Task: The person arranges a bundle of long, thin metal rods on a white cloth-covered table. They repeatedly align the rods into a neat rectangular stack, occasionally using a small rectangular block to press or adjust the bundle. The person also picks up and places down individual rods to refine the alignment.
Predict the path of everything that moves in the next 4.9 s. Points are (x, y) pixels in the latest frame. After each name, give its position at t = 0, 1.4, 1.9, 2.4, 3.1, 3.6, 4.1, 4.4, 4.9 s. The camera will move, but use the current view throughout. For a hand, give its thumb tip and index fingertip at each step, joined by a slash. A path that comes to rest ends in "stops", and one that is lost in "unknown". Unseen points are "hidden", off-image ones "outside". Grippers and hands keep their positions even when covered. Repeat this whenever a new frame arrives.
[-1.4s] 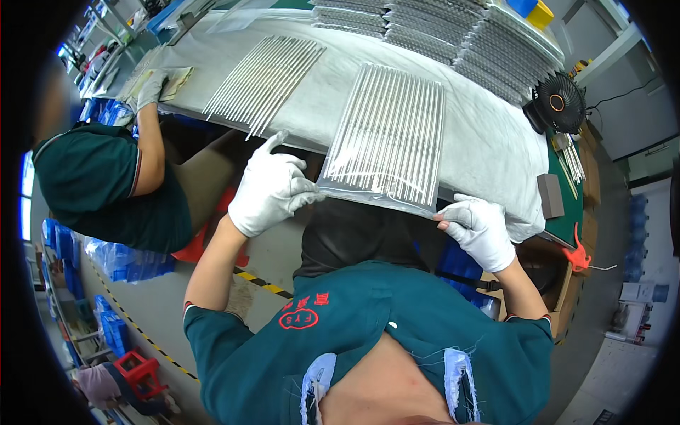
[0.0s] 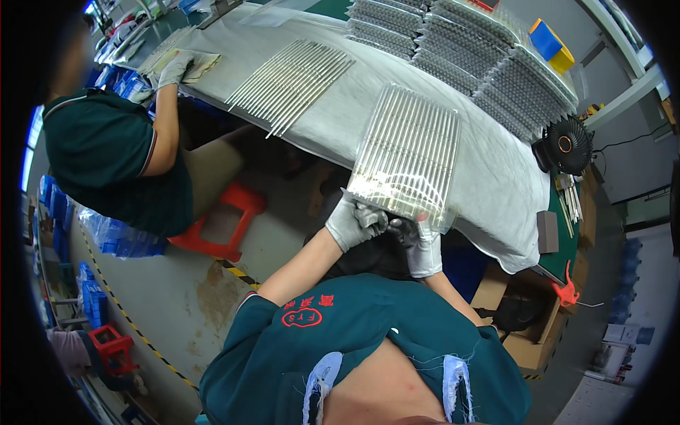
clear plastic pack of metal rods: (407, 155) (394, 152) (392, 151) (395, 152) (395, 150) (401, 154) stops
left hand: (362, 181)/(375, 193) (404, 216)/(412, 207) (400, 213)/(400, 229) (273, 172)/(297, 183) (330, 150)/(337, 165) (360, 183)/(355, 196) (332, 167)/(362, 200) (273, 185)/(299, 193) (283, 227)/(283, 220)
right hand: (424, 212)/(411, 201) (456, 218)/(435, 215) (426, 216)/(417, 217) (392, 194)/(369, 182) (394, 223)/(381, 211) (357, 233)/(345, 231) (383, 205)/(371, 203) (394, 232)/(389, 237) (388, 263)/(397, 270)

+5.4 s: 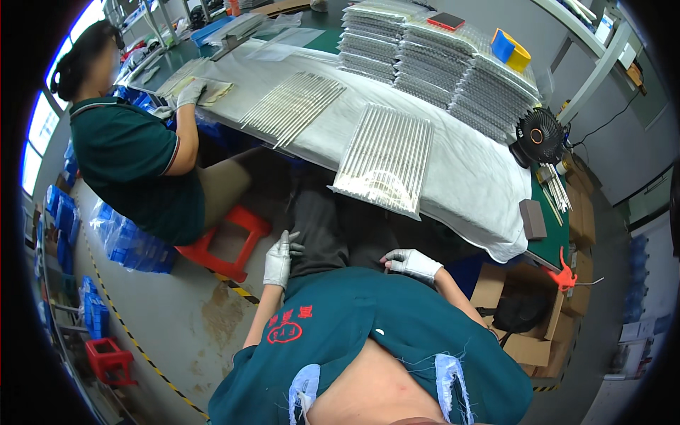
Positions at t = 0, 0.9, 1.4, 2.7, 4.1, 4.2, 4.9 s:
clear plastic pack of metal rods: (387, 158) (388, 155) (335, 115) (330, 52) (321, 46) stops
bunch of loose metal rods: (292, 106) (292, 106) (292, 106) (292, 106) (326, 128) (330, 129) (400, 158)
left hand: (283, 231)/(298, 233) (362, 180)/(368, 184) (306, 149)/(312, 144) (303, 54)/(300, 56) (312, 110)/(303, 99) (318, 113)/(309, 101) (389, 145)/(372, 127)
right hand: (384, 265)/(381, 262) (406, 202)/(391, 199) (357, 157)/(348, 153) (336, 69)/(327, 67) (332, 137)/(330, 115) (337, 134)/(336, 112) (403, 171)/(406, 145)

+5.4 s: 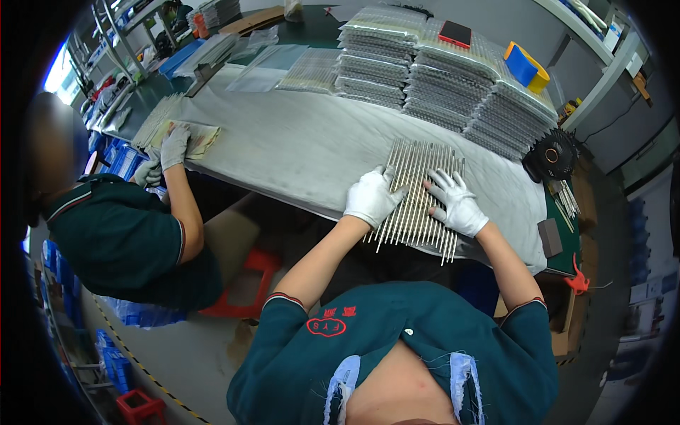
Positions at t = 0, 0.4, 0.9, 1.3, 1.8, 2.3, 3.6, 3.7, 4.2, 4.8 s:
bunch of loose metal rods: (419, 194) (419, 199) (416, 210) (416, 210) (416, 210) (416, 210) (417, 192) stops
left hand: (405, 190)/(389, 170) (386, 180)/(382, 167) (285, 86)/(282, 90) (289, 81)/(287, 86) (289, 85)/(289, 88) (311, 112)/(309, 97) (384, 260)/(392, 207) (387, 255)/(398, 204) (397, 245)/(404, 203) (393, 244)/(391, 207)
right hand: (427, 212)/(427, 182) (395, 185)/(393, 159) (316, 102)/(310, 90) (310, 98)/(313, 84) (311, 100)/(316, 84) (350, 161)/(339, 135) (430, 270)/(427, 227) (429, 264)/(427, 225) (437, 265)/(440, 218) (467, 247)/(480, 208)

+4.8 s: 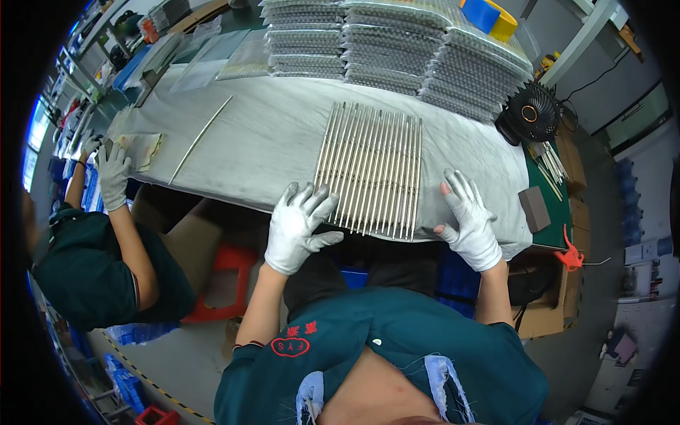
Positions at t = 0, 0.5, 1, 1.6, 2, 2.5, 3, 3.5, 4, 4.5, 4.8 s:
left hand: (341, 235)/(333, 193) (265, 210)/(283, 207) (288, 220)/(297, 211) (290, 218)/(301, 206) (296, 206)/(303, 201) (298, 219)/(304, 208) (299, 217)/(310, 222) (300, 220)/(316, 214) (309, 223)/(324, 222) (317, 230)/(326, 233) (317, 231)/(325, 235)
right hand: (431, 232)/(443, 183) (440, 256)/(426, 266) (485, 242)/(469, 242) (497, 245)/(484, 243) (486, 250)/(459, 232) (474, 244)/(468, 234) (481, 250)/(472, 236) (490, 247)/(466, 232) (534, 253)/(524, 239) (484, 274)/(469, 272) (466, 267)/(456, 266)

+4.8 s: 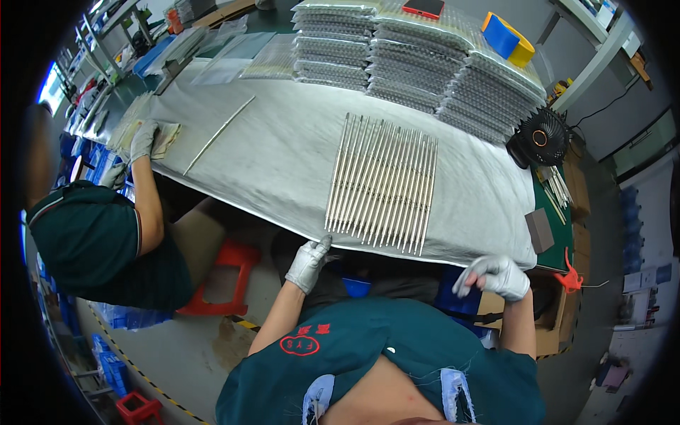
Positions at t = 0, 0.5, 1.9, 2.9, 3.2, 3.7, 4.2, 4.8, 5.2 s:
left hand: (328, 236)/(335, 241) (329, 251)/(336, 253) (303, 273)/(297, 261) (315, 313)/(323, 308) (317, 314)/(325, 311) (304, 273)/(286, 273) (309, 306)/(298, 310) (309, 314)/(297, 317) (312, 310)/(301, 318)
right hand: (471, 281)/(461, 279) (596, 212)/(566, 233) (456, 209)/(459, 183) (455, 225)/(452, 206) (451, 231)/(448, 213) (465, 229)/(463, 208) (462, 227)/(460, 206) (448, 235)/(446, 214) (372, 273)/(375, 221)

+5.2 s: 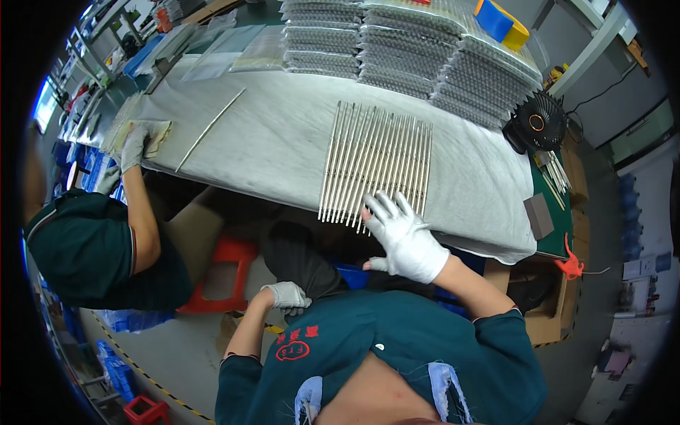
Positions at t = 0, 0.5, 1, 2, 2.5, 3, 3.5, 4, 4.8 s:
left hand: (310, 303)/(300, 311) (311, 304)/(300, 311) (312, 303)/(301, 311) (317, 298)/(305, 311) (318, 298)/(305, 311) (322, 294)/(302, 310) (322, 270)/(309, 274) (301, 270)/(289, 277) (308, 298)/(301, 301)
right hand: (368, 263)/(369, 209) (349, 233)/(350, 191) (356, 260)/(352, 216) (437, 187)/(470, 135) (492, 173)/(542, 138) (451, 210)/(455, 210) (387, 288)/(381, 277) (383, 289)/(378, 274) (385, 276)/(386, 267)

